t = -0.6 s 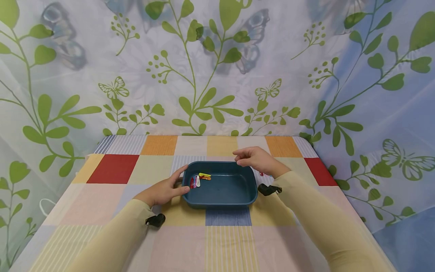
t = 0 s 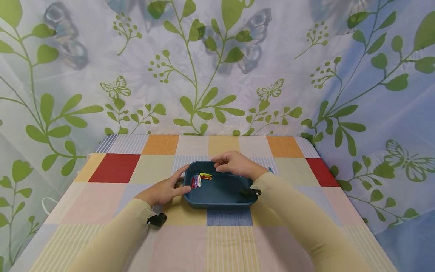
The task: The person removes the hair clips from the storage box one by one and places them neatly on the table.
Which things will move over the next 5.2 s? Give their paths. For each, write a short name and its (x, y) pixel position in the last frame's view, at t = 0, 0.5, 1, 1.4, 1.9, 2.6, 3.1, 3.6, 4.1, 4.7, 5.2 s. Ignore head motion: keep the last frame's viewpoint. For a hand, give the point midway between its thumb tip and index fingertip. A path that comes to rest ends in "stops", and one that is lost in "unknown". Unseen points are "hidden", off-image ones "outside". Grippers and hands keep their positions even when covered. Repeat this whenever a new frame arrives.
right hand: (217, 165) (205, 175) (200, 180) (198, 183) (197, 185) (198, 185) (198, 185) (196, 186) (199, 185) stops

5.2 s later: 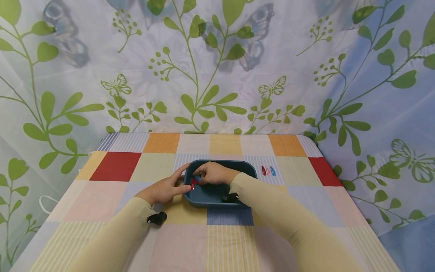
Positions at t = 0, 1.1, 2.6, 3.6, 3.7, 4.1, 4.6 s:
light blue hair clip: (198, 178) (228, 155) (280, 163) (277, 168) stops
right hand: (199, 181) (230, 156) (282, 164) (280, 169) stops

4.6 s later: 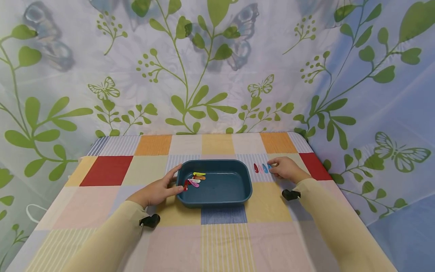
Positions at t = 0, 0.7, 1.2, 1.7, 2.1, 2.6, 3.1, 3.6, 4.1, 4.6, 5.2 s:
right hand: (272, 168) (273, 169) (273, 167) (260, 155) (236, 154) (214, 160) (203, 168) (196, 179) (194, 183) stops

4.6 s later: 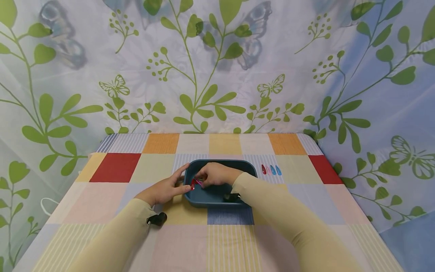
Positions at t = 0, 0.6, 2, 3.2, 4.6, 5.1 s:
pink hair clip: (200, 183) (200, 183) (201, 180) (211, 165) (279, 155) (284, 165)
right hand: (200, 184) (200, 185) (200, 185) (212, 166) (280, 153) (288, 164)

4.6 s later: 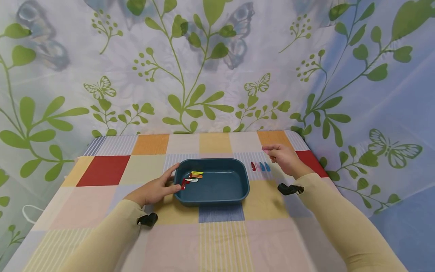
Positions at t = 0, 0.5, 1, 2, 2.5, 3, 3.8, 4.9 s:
pink hair clip: (266, 152) (272, 161) (272, 165) stops
right hand: (268, 150) (276, 161) (275, 164) (275, 166) (275, 167) (274, 167) (277, 161) (205, 162)

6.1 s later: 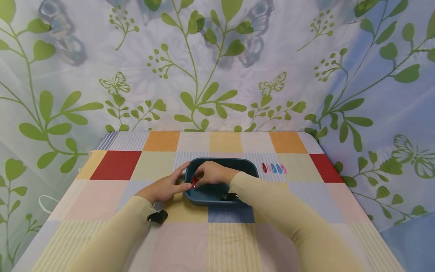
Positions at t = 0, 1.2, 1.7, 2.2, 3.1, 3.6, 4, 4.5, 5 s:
white hair clip: hidden (200, 179) (202, 180) (202, 180) (202, 180) (203, 179) (206, 176) (223, 160) (262, 150)
right hand: (198, 184) (202, 179) (203, 182) (203, 183) (202, 183) (204, 180) (207, 176) (224, 159) (262, 149)

